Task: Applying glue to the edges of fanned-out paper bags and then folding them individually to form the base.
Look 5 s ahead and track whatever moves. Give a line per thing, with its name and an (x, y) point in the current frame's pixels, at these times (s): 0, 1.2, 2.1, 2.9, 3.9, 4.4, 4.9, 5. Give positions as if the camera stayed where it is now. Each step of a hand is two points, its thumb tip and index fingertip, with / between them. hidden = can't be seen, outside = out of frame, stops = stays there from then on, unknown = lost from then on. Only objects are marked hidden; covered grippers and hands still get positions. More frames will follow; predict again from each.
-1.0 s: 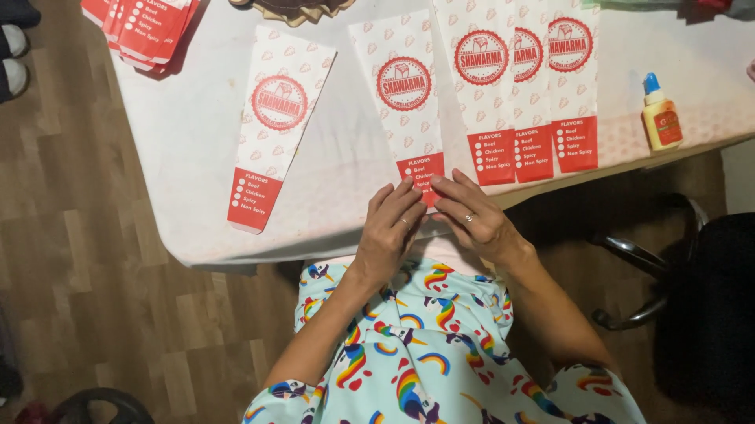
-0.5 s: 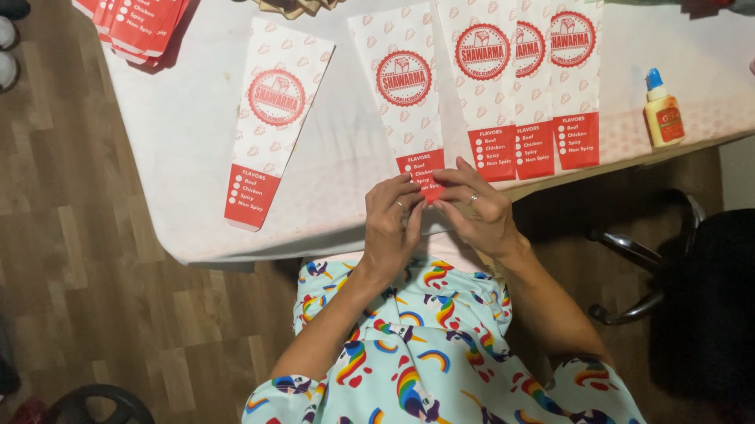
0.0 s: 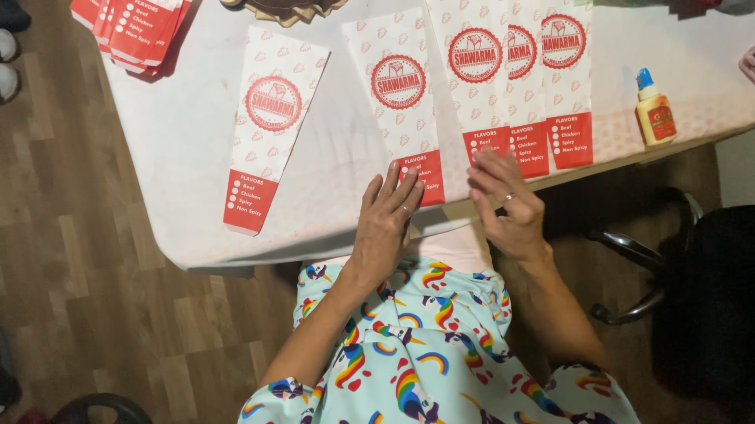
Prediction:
red and white shawarma paper bag: (401, 104) (434, 97) (437, 95) (435, 95) stops
red and white shawarma paper bag: (269, 125) (269, 125) (269, 125) (269, 125) (269, 125) (264, 126) (379, 85) (380, 93)
left hand: (414, 204)/(423, 182) (445, 182)/(437, 171) (454, 197)/(453, 165) (455, 195)/(453, 165) (315, 173)/(306, 152) (277, 185)/(236, 156) (379, 149)/(370, 136) (385, 151)/(376, 139)
right hand: (468, 189)/(466, 171) (480, 191)/(478, 171) (491, 183)/(490, 164) (511, 181)/(518, 156) (485, 184)/(485, 167) (439, 196)/(438, 173) stops

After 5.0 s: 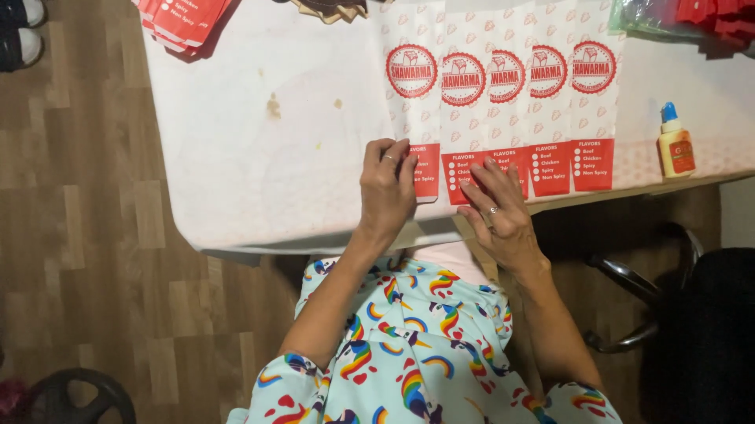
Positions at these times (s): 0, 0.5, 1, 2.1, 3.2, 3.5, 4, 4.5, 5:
red and white shawarma paper bag: (413, 98) (418, 111) stops
small bunch of shawarma paper bags: hidden hidden hidden hidden (183, 1) (207, 0) (351, 97) (365, 104) (350, 108)
left hand: (412, 154)/(405, 142) (421, 177)/(414, 161) (425, 203)/(419, 190) (406, 209)/(417, 204) (210, 27)/(203, 19) (198, 40)/(212, 17) (376, 177)/(379, 157) (368, 188)/(359, 167) (315, 200)/(327, 176)
right hand: (456, 207)/(461, 183) (449, 207)/(456, 181) (430, 217)/(430, 205) (436, 203)/(435, 199) (442, 205)/(428, 192) (442, 206)/(429, 195) (451, 214)/(432, 192) (385, 182)/(364, 172) (404, 194)/(403, 199)

